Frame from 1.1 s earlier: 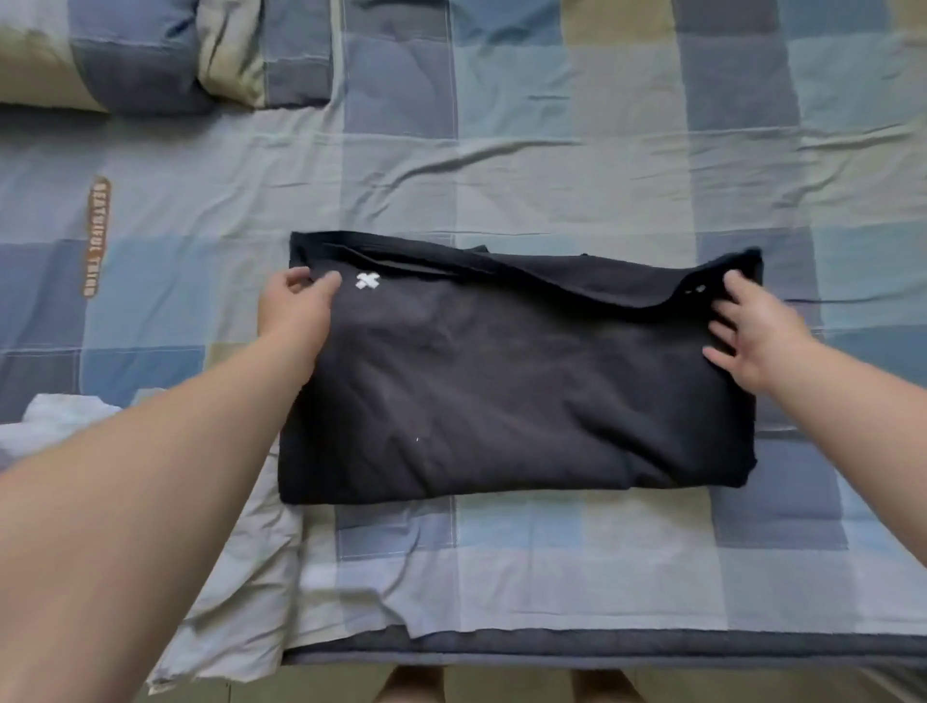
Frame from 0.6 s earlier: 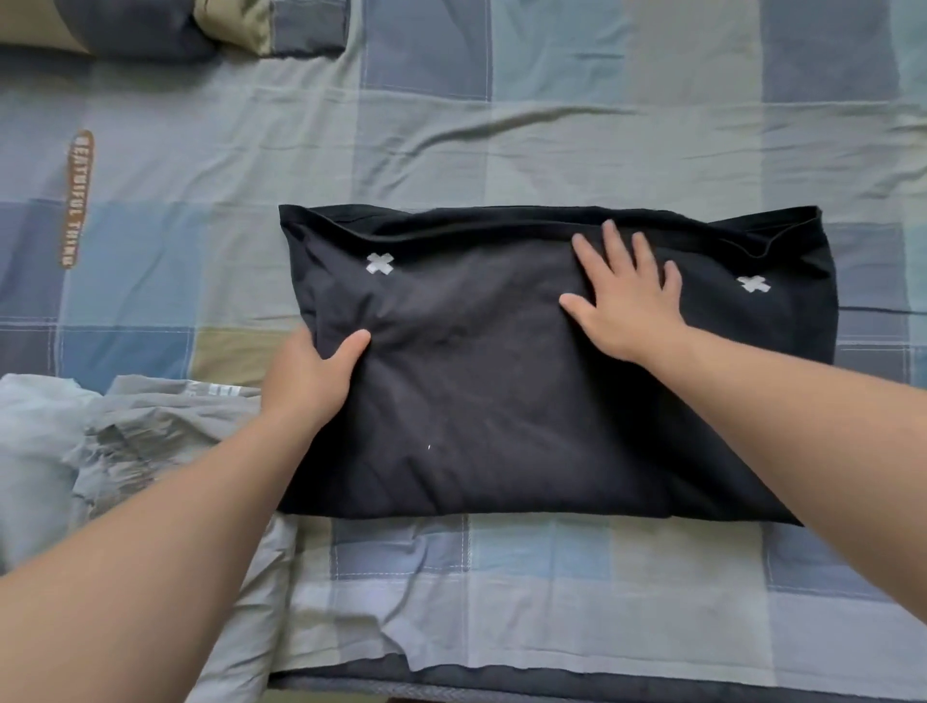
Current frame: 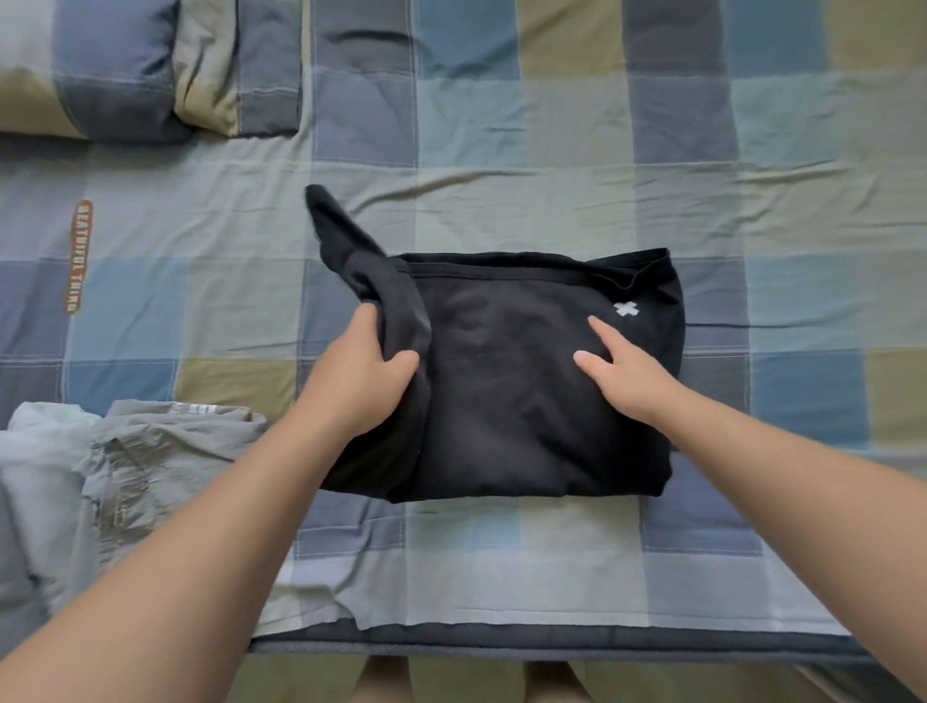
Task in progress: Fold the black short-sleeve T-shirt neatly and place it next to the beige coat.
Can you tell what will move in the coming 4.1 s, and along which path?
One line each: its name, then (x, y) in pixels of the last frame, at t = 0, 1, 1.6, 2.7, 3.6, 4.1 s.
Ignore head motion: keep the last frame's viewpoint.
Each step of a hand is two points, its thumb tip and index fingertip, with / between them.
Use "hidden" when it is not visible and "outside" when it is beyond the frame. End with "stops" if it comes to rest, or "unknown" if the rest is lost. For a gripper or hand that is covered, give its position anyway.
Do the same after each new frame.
black T-shirt: (500, 374) (593, 387) (590, 389) (519, 381) (119, 585) (123, 557)
left hand: (411, 346)/(397, 329) (533, 362)/(475, 338) (566, 451)/(563, 396) (502, 369)/(486, 373) (43, 619)/(54, 578) (74, 672)/outside
right hand: (578, 351)/(590, 314) (620, 386)/(666, 327) (640, 392)/(645, 364) (530, 372)/(574, 351) (122, 504)/(149, 469) (167, 505)/(197, 480)

